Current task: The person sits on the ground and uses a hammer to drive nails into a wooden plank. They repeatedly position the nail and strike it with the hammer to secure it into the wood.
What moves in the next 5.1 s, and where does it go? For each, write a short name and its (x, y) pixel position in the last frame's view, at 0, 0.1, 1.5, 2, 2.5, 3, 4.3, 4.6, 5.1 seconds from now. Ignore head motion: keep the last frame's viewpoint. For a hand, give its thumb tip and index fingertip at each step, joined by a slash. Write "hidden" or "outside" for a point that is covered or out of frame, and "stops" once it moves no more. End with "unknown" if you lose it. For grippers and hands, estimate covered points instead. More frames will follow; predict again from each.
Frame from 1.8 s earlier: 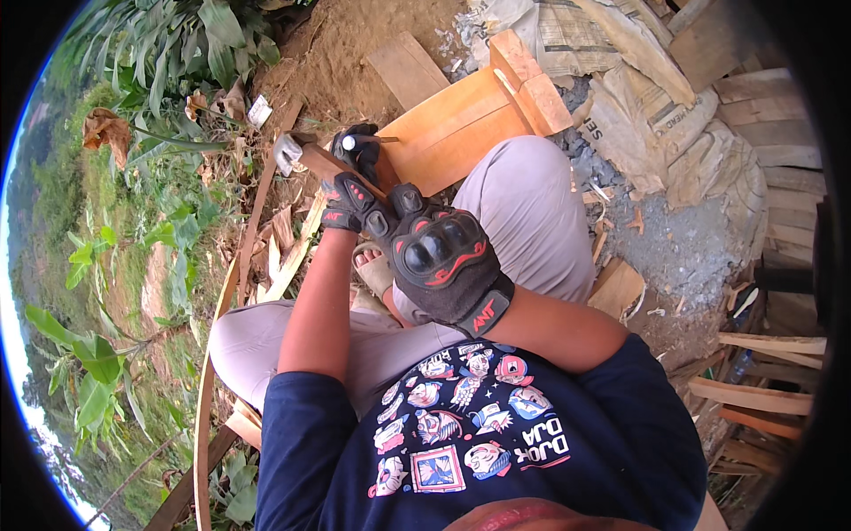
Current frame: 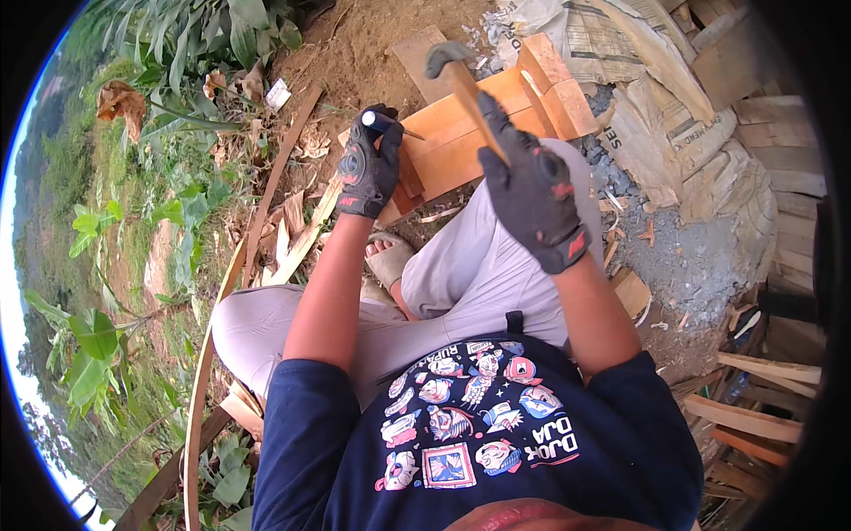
claw hammer with wooden handle: (469, 98) (480, 96) (658, 219) (620, 177) (605, 170) (605, 169) (597, 152) (562, 64) (547, 48)
blue-handled screwdriver: (386, 123) (384, 127) (426, 85) (471, 82) (467, 94) (464, 94) (473, 89) (481, 85) (481, 85)
orange wooden plank with end blocks: (468, 130) (468, 130) (528, 145) stops
left hand: (396, 136)/(385, 121) (393, 131)/(380, 117) (417, 79)/(411, 79) (481, 91)/(475, 78) (474, 100)/(471, 84) (461, 96)/(465, 83) (479, 94)/(475, 82) stops
right hand: (477, 169)/(471, 116) (495, 146)/(494, 92) (642, 212)/(646, 225) (597, 188)/(600, 182) (588, 176)/(583, 183) (587, 178)/(582, 180) (588, 170)/(588, 167) (570, 93)/(568, 53) (543, 70)/(554, 51)

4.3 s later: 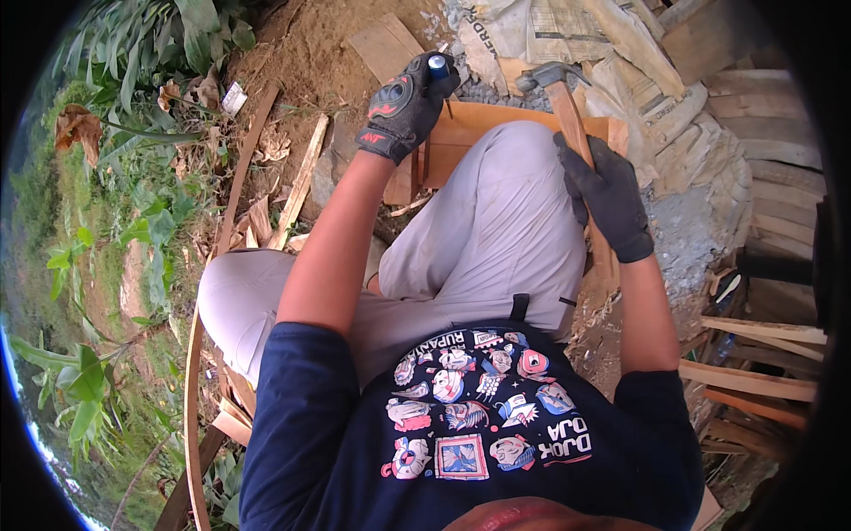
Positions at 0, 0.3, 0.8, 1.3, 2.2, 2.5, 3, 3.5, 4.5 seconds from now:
claw hammer with wooden handle: (573, 133) (540, 46) (523, 29) (518, 52) (496, 74) (503, 97) (503, 115) (500, 122) (469, 194)
blue-handled screwdriver: (440, 74) (447, 69) (448, 70) (443, 72) (443, 97) (445, 105) (440, 111) (438, 119) (432, 147)
left hand: (446, 79)/(442, 67) (448, 76)/(447, 66) (449, 77)/(446, 68) (455, 79)/(438, 67) (461, 110)/(451, 93) (459, 120)/(449, 96) (456, 121)/(451, 102) (439, 124)/(444, 106) (447, 159)/(453, 137)
right hand: (566, 152)/(564, 149) (550, 75)/(544, 34) (521, 52)/(529, 32) (507, 56)/(527, 63) (522, 131)/(522, 77) (528, 150)/(526, 91) (531, 168)/(527, 112) (529, 174)/(526, 115) (519, 242)/(507, 196)

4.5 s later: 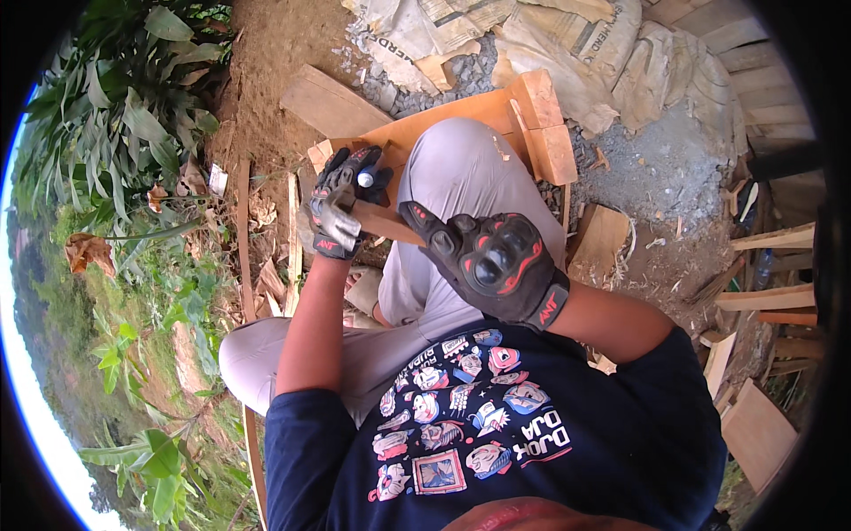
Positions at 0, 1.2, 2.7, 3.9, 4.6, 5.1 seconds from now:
claw hammer with wooden handle: (386, 223) (431, 226) (431, 222) (433, 219) (361, 126) (375, 139)
blue-handled screwdriver: (370, 179) (358, 164) (359, 157) (362, 156) (361, 154) (369, 153)
left hand: (387, 185)/(386, 162) (369, 168)/(375, 150) (371, 162)/(374, 140) (381, 157)/(376, 147) (378, 154)/(373, 148) (374, 153)/(365, 147)
right hand: (454, 249)/(422, 211) (462, 251)/(453, 214) (460, 248)/(449, 212) (461, 247)/(453, 209) (423, 149)/(386, 104) (427, 152)/(406, 115)

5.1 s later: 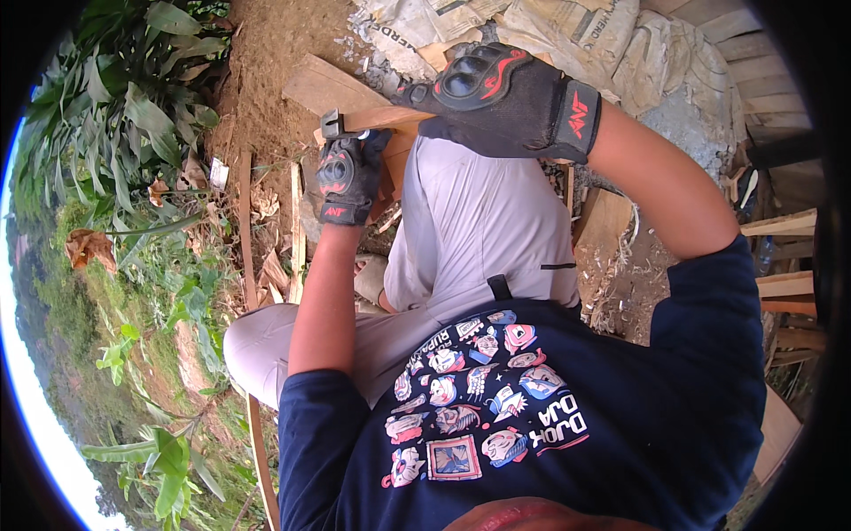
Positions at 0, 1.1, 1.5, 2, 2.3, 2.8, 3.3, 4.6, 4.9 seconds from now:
claw hammer with wooden handle: (383, 118) (369, 122) (441, 93) (447, 90) (448, 90) (448, 89) (379, 110) (392, 115) (426, 106)
right hand: (435, 130)/(413, 95) (424, 132)/(387, 92) (467, 119)/(462, 85) (472, 117)/(470, 89) (471, 118)/(469, 89) (470, 118)/(468, 89) (437, 133)/(407, 91) (442, 139)/(417, 96) (470, 134)/(448, 90)

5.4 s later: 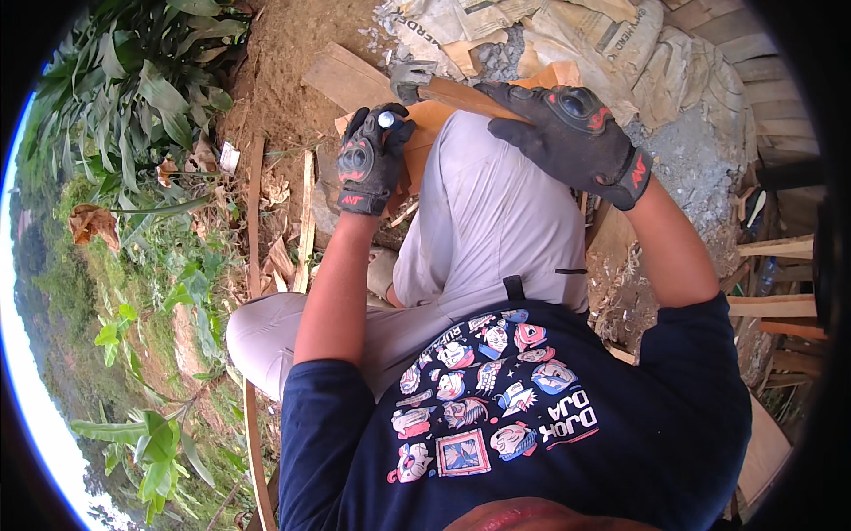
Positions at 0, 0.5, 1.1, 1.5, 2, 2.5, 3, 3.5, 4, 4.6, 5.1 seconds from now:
claw hammer with wooden handle: (465, 98) (436, 102) (408, 118) (403, 118) (497, 103) (517, 112) (520, 112) (465, 13) outside outside outside
blue-handled screwdriver: (391, 122) (390, 133) (392, 138) (388, 137) (388, 130) (394, 90) (395, 48) (377, 53) stops
left hand: (408, 126)/(401, 118) (409, 135)/(406, 127) (407, 133)/(399, 123) (401, 134)/(395, 126) (407, 130)/(399, 119) (414, 92)/(402, 86) (414, 40)/(401, 42) (383, 39)/(379, 46) (386, 39)/(381, 50) stops
right hand: (505, 128)/(492, 91) (487, 132)/(463, 87) (466, 130)/(434, 90) (466, 136)/(440, 96) (522, 135)/(522, 101) (532, 137)/(531, 121) (534, 137)/(529, 124) (481, 22)/(481, 28) outside outside outside

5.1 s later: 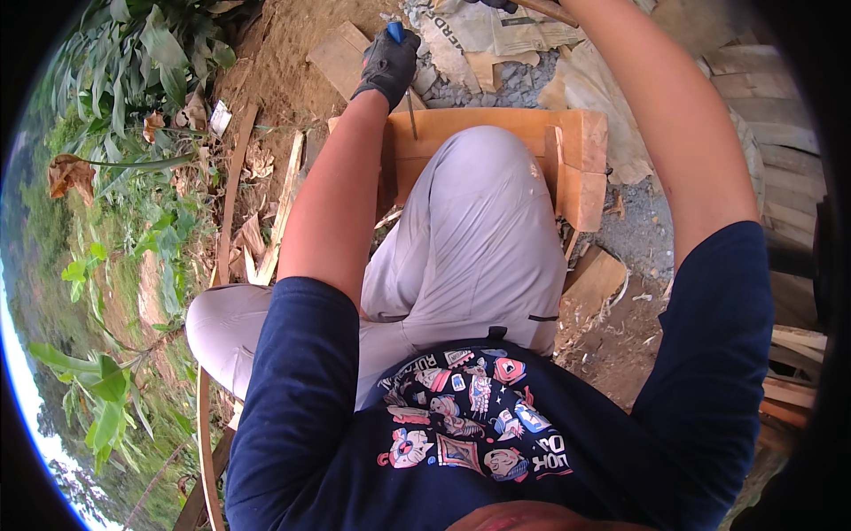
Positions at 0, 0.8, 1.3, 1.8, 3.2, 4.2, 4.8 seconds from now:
claw hammer with wooden handle: (545, 8) (523, 16) (514, 43) (516, 49) (537, 58) hidden hidden
blue-handled screwdriver: (399, 45) (395, 42) (420, 101) (407, 105) (408, 119) (407, 110) (407, 110)
left hand: (414, 36)/(406, 43) (412, 28)/(397, 34) (423, 13)/(422, 29) (415, 11)/(415, 29) (414, 11)/(395, 30) (414, 12)/(398, 28) (405, 12)/(391, 31)
right hand: outside outside outside outside/(453, 7) (447, 3)/(462, 18) outside outside

